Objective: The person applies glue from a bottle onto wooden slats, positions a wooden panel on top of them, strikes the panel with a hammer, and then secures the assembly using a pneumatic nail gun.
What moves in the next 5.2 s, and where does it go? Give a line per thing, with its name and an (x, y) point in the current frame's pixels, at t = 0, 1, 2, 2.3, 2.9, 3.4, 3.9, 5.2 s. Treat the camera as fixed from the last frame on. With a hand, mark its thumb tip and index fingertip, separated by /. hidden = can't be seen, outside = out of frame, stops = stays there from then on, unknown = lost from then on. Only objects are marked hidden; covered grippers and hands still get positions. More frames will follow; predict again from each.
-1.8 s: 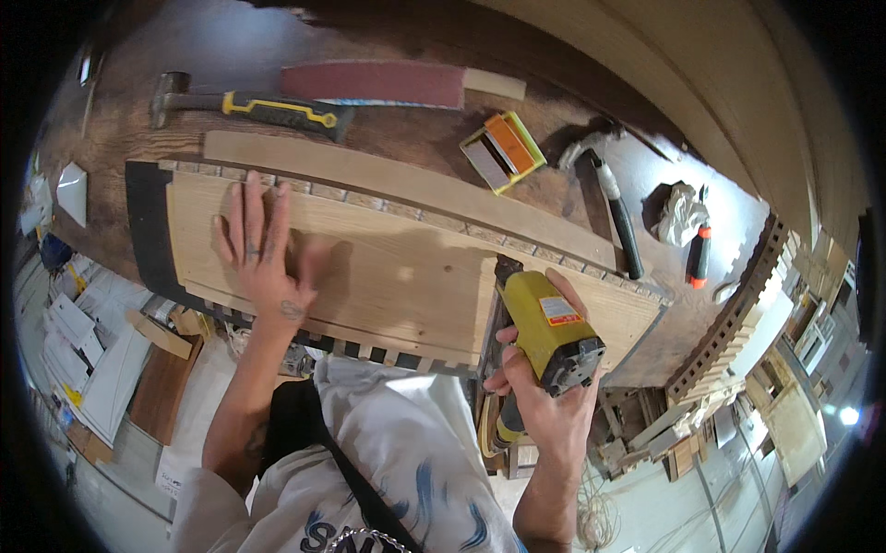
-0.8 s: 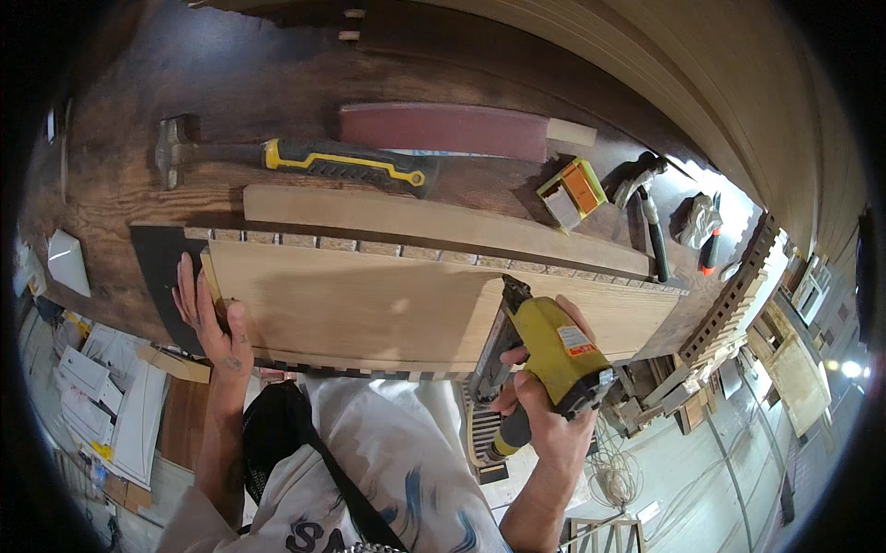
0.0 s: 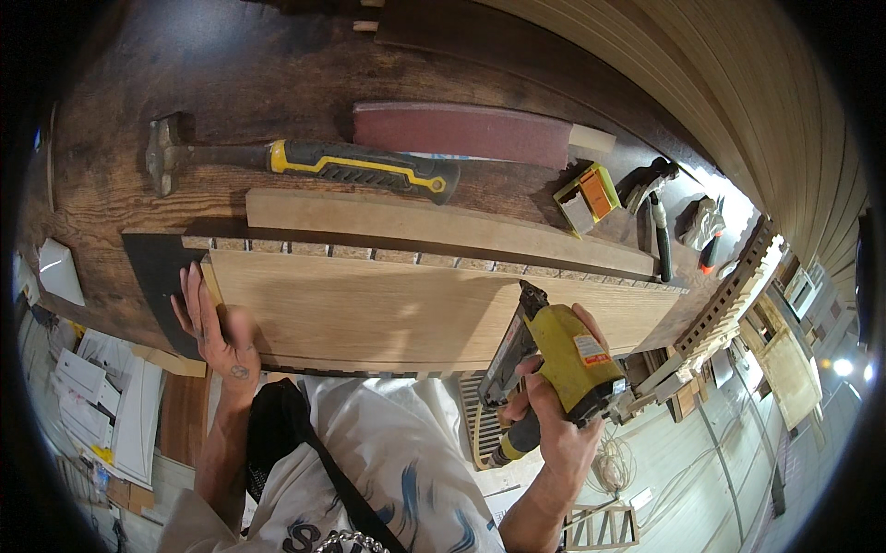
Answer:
yellow pneumatic nail gun: (563, 359) (509, 367) (444, 364) (438, 363) (368, 364) (324, 359) (298, 354) (661, 400)
left hand: (236, 311)/(204, 275) (235, 311)/(205, 273) (252, 313)/(216, 275) (254, 312)/(219, 274) (259, 311)/(228, 275) (257, 312)/(233, 275) (266, 311)/(234, 275) (276, 265)/(209, 242)
right hand: (537, 385)/(573, 319) (475, 396)/(522, 315) (410, 396)/(457, 304) (393, 396)/(452, 304) (325, 395)/(388, 295) (276, 394)/(350, 286) (270, 391)/(314, 278) (643, 421)/(670, 374)

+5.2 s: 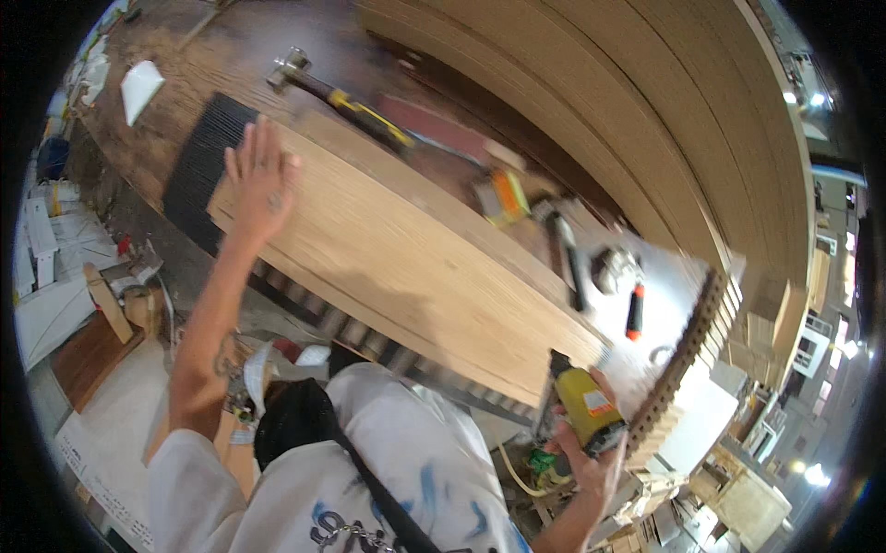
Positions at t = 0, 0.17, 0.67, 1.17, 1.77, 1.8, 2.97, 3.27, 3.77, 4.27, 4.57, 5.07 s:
yellow pneumatic nail gun: (581, 404) (605, 447) (617, 469) (589, 424) (591, 420) (591, 420) (578, 415) (570, 411) (559, 410) (546, 398) (542, 398) (530, 386)
left hand: (299, 161)/(277, 122) (358, 197)/(319, 160) (534, 414)/(502, 392) (555, 402)/(522, 391) (555, 402)/(524, 387) (555, 401)/(524, 387) (558, 395)/(495, 396) stops
right hand: (561, 426)/(589, 378) (587, 462)/(611, 423) (606, 483)/(623, 448) (586, 436)/(580, 405) (588, 431)/(580, 398) (589, 432)/(580, 399) (577, 430)/(566, 390) (567, 427)/(556, 385) (557, 428)/(547, 383) (545, 416)/(531, 373) (540, 415)/(526, 371) (530, 404)/(516, 361)

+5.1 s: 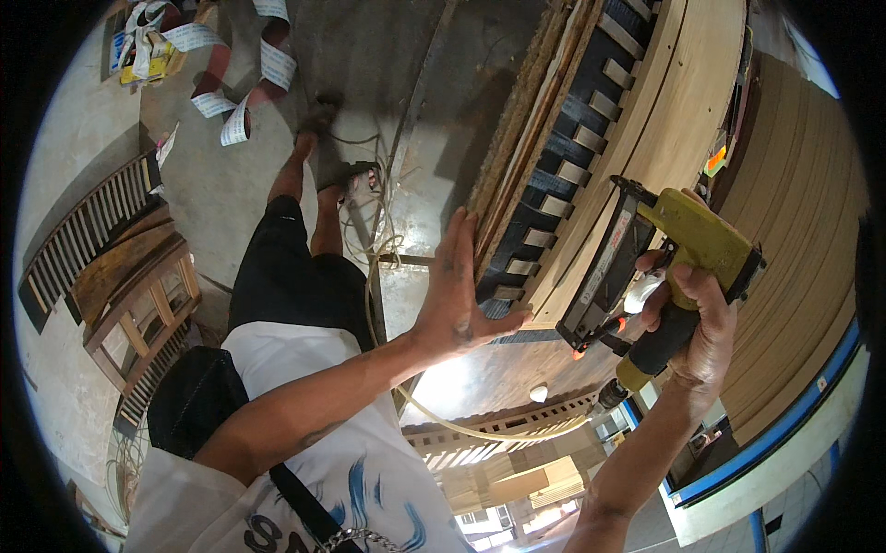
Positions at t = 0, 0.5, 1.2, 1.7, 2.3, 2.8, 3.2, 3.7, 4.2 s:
yellow pneumatic nail gun: (682, 250) (688, 244) (705, 213) (718, 188) (725, 167) (729, 153) (751, 103) (755, 84) (760, 60)
left hand: (520, 314)/(467, 213) (523, 318)/(466, 214) (543, 296)/(474, 189) (608, 166)/(550, 60) (614, 171)/(531, 63) (617, 176)/(528, 70) (610, 178)/(537, 67) (607, 187)/(529, 74) (605, 188)/(528, 70)
right hand: (685, 266)/(679, 212) (686, 258)/(685, 203) (715, 217)/(694, 188) (719, 196)/(705, 151) (724, 176)/(711, 139) (729, 160)/(716, 128) (760, 102)/(735, 77) (760, 80)/(739, 62) (767, 57)/(743, 40)

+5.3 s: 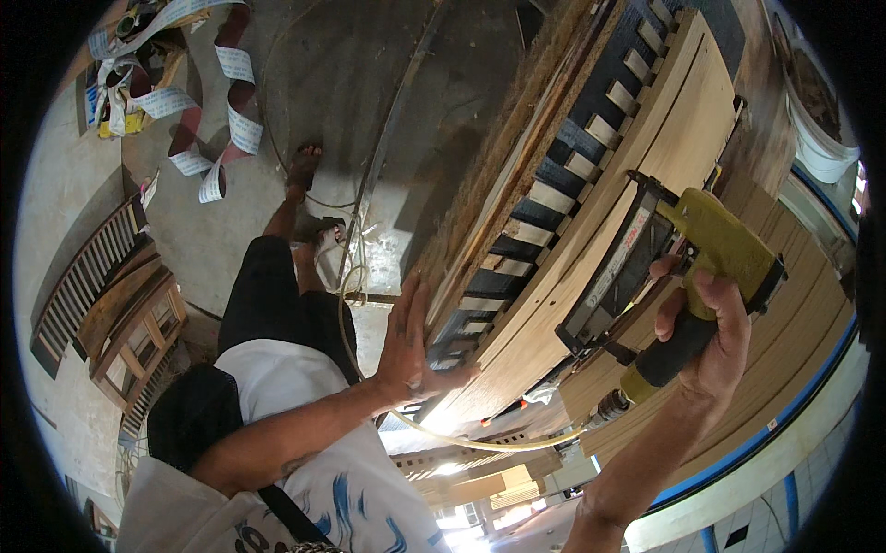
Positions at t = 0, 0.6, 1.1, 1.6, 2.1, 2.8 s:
yellow pneumatic nail gun: (702, 253) (708, 240) (736, 200) (753, 166) (761, 143) (777, 100)
right hand: (707, 271)/(695, 225) (717, 254)/(702, 215) (743, 218)/(721, 188) (764, 180)/(738, 158) (777, 153)/(751, 139) (794, 104)/(762, 91)

